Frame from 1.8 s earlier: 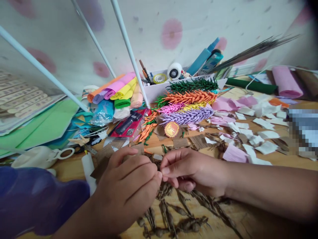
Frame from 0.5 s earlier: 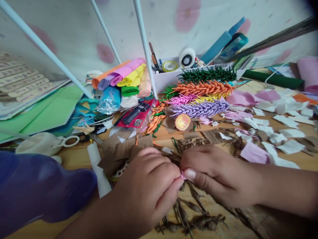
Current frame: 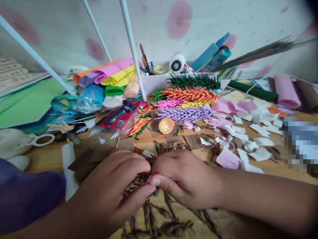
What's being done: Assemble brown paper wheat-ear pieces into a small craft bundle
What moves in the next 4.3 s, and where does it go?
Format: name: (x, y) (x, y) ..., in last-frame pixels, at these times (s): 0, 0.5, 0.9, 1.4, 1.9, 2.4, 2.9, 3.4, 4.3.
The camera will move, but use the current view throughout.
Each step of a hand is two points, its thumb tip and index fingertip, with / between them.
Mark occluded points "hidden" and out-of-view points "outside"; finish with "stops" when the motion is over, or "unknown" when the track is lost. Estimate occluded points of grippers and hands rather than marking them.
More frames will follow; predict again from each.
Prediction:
small pink crepe paper piece: (150, 179) (149, 182) (152, 182) (155, 180) (155, 185) (156, 183) (157, 181) hidden hidden
left hand: (147, 182)/(149, 177) (146, 185)/(146, 188) (148, 183)/(142, 195) (151, 178)/(144, 193) (151, 188)/(145, 201) (149, 182)/(142, 190) (145, 191)/(146, 202) (134, 152)/(137, 137) (135, 154)/(139, 154)
right hand: (152, 182)/(158, 187) (150, 187)/(155, 186) (147, 199)/(152, 184) (151, 189)/(157, 178) (155, 194)/(161, 191) (152, 186)/(166, 185) (152, 201)/(150, 185) (192, 123)/(198, 128) (202, 133)/(199, 133)

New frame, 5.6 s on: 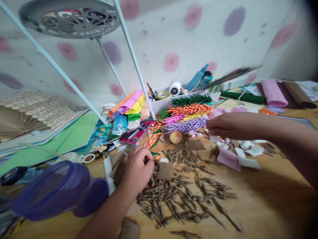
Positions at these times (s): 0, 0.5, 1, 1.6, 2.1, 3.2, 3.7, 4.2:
brown crepe paper square: (164, 171) (168, 171) (167, 177) (174, 167) (168, 169) (164, 170) (159, 170) (168, 174)
left hand: (148, 159)/(150, 162) (155, 155)/(157, 156) (159, 172)/(167, 172) (163, 168)/(167, 171) (164, 172)/(164, 175) (157, 167)/(163, 165) (151, 170)/(156, 168) unknown
right hand: (211, 133)/(218, 138) (202, 142)/(196, 145) (194, 163)/(190, 164) (197, 160)/(185, 162) (197, 161)/(186, 160) (178, 171)/(172, 173) (173, 186)/(178, 180) (179, 172)/(173, 178)

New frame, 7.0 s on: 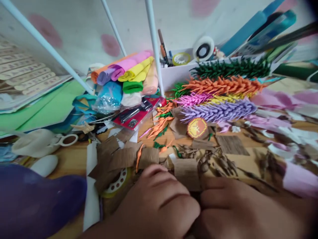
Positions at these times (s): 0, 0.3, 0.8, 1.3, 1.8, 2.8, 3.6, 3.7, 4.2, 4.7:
brown crepe paper square: hidden hidden hidden hidden hidden hidden hidden (185, 203) (181, 189) (179, 179)
left hand: (190, 213)/(190, 223) (177, 202)/(189, 212) unknown
right hand: outside outside outside outside outside (206, 231)/(191, 227) outside/(194, 234) (210, 238)/(192, 231) (200, 230)/(187, 225) outside/(204, 232)

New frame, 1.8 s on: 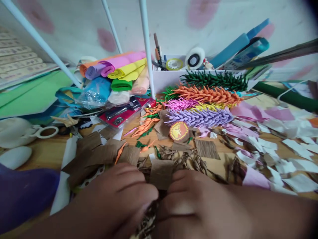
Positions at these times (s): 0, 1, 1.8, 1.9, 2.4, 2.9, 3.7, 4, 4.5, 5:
brown crepe paper square: hidden hidden hidden (149, 198) (149, 186) (150, 177) (146, 222) (145, 215) (145, 205) (145, 197)
left hand: (151, 199)/(153, 205) (135, 204)/(153, 207) (134, 181)/(147, 181) (134, 192)/(151, 196) (134, 209)/(156, 222) (138, 180)/(152, 177) (139, 211)/(158, 221) (131, 189)/(149, 194) (133, 177)/(145, 171) (142, 194)/(156, 200)
right hand: outside/(159, 235) (167, 225)/(157, 221) (172, 235)/(159, 228) (172, 232)/(157, 225) (163, 224)/(154, 220) (171, 233)/(169, 226) (170, 230)/(164, 223) outside/(153, 238) outside (163, 233)/(152, 230)

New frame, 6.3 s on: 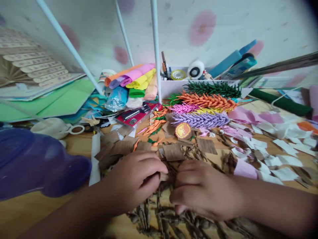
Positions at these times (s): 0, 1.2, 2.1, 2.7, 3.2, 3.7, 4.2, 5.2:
brown crepe paper square: (164, 177) (166, 179) (167, 180) (168, 182) (173, 183) (170, 190) (173, 191) (173, 190)
small white paper ball: hidden hidden (179, 164) hidden hidden (174, 182) (172, 179) (173, 178)
left hand: (159, 173)/(168, 175) (164, 176)/(162, 180) (165, 173)/(162, 180) (166, 174)/(165, 180) (169, 177)/(166, 182) (166, 172)/(164, 185) (167, 183)/(165, 193) (168, 175)/(162, 187)
right hand: (178, 213)/(174, 205) (185, 177)/(188, 185) (178, 169)/(169, 166) (177, 179)/(179, 180) (180, 185)/(190, 192) (177, 186)/(171, 185) (175, 184)/(169, 178) (182, 179)/(172, 181)

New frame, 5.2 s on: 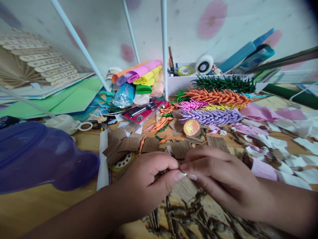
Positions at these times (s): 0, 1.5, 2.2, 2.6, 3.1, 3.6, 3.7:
brown crepe paper square: (186, 188) (181, 179) (180, 176) (180, 178) (178, 167) (181, 179) (181, 179)
small white paper ball: (184, 175) (180, 168) (183, 167) hidden hidden hidden hidden
left hand: (179, 171)/(173, 185) (174, 171)/(174, 180) (176, 168)/(173, 182) (176, 171)/(177, 177) (176, 171)/(169, 187) (184, 189)/(189, 188) (184, 192)/(189, 191)
right hand: (196, 176)/(185, 178) (186, 172)/(181, 169) (189, 169)/(184, 166) (191, 171)/(186, 170) (188, 172)/(189, 171) (185, 187)/(190, 180) (185, 187)/(191, 179)

